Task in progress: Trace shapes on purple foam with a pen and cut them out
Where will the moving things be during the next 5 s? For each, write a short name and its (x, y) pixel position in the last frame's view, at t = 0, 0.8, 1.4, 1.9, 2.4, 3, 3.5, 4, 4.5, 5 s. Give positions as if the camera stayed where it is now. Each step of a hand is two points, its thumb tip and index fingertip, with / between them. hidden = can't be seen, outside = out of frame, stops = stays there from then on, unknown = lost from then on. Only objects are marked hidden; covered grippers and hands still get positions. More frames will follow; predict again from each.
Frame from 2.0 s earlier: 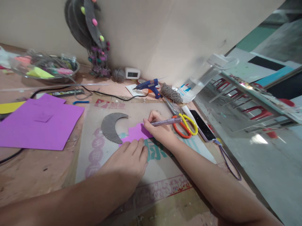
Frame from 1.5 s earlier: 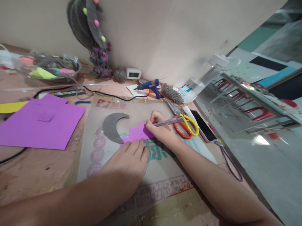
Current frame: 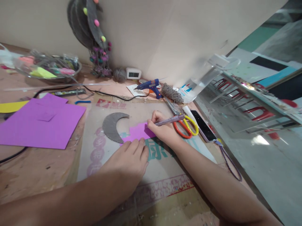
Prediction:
purple pen: (170, 120) (167, 123) (167, 121) (176, 122) (167, 125) (156, 140) (159, 141) (152, 140) (161, 142) (156, 141)
left hand: (144, 159)/(146, 147) (144, 159)/(146, 147) (144, 159)/(146, 147) (146, 159)/(148, 146) (150, 157)/(153, 142) (154, 156)/(153, 143) (153, 158)/(153, 143) (153, 159)/(150, 152) stops
right hand: (148, 120)/(156, 123) (145, 120)/(151, 125) (146, 121)/(153, 125) (157, 109)/(155, 111) (154, 118)/(153, 116) (148, 127)/(145, 127) (147, 128)/(144, 128) (144, 127)/(140, 128) (142, 129)/(139, 131) (144, 127)/(141, 129)

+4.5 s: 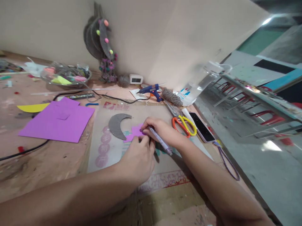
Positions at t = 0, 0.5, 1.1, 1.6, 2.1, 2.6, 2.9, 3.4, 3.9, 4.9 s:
purple pen: (159, 140) (155, 139) (161, 139) (156, 139) (155, 137) (166, 122) (162, 121) (165, 120) (168, 120) (166, 121)
left hand: (153, 155)/(150, 148) (152, 155)/(150, 149) (154, 154)/(152, 144) (154, 154)/(152, 145) (154, 154)/(153, 144) (152, 146)/(150, 137) (162, 157)/(163, 150) (148, 154)/(150, 141) (146, 154)/(147, 142) (143, 154)/(146, 142)
right hand: (142, 128)/(140, 130) (145, 126)/(142, 128) (146, 128)/(144, 129) (147, 127)/(144, 128) (148, 127)/(145, 128) (152, 113)/(152, 114) (151, 114)/(151, 115) (153, 114)/(153, 114) (156, 113)/(156, 113) (146, 120)/(152, 123)

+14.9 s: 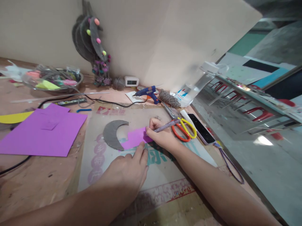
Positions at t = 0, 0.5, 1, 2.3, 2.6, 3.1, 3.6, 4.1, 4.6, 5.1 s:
purple pen: (167, 126) (167, 125) (172, 122) (159, 150) (161, 149) (160, 154) (158, 154) (157, 154) (160, 151) (174, 128)
left hand: (140, 164)/(145, 150) (141, 164)/(145, 150) (141, 163)/(146, 149) (145, 162)/(147, 149) stops
right hand: (147, 129)/(153, 131) (145, 125)/(152, 130) (150, 117)/(154, 124) (146, 136)/(143, 137) (147, 137)/(144, 138) (146, 137)/(144, 138) (144, 137)/(142, 139) (143, 137)/(141, 139) (146, 135)/(144, 137) (151, 118)/(144, 126)

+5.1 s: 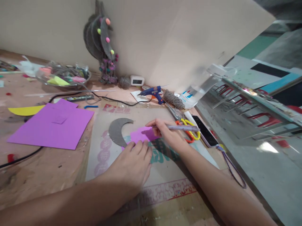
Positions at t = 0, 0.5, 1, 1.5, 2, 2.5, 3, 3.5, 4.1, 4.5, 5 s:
purple pen: (179, 128) (175, 132) (170, 127) (169, 127) (170, 127) (171, 127) (169, 129) (169, 128) (169, 128) (169, 127) (171, 128)
right hand: (157, 117)/(149, 125) (151, 124)/(156, 123) (149, 125)/(156, 129) (149, 126)/(155, 129) (151, 127)/(156, 130) (150, 128)/(156, 131) (146, 128)/(154, 132) (147, 127)/(154, 131) (147, 128)/(154, 131) (150, 129)/(156, 131) (151, 128)/(157, 130)

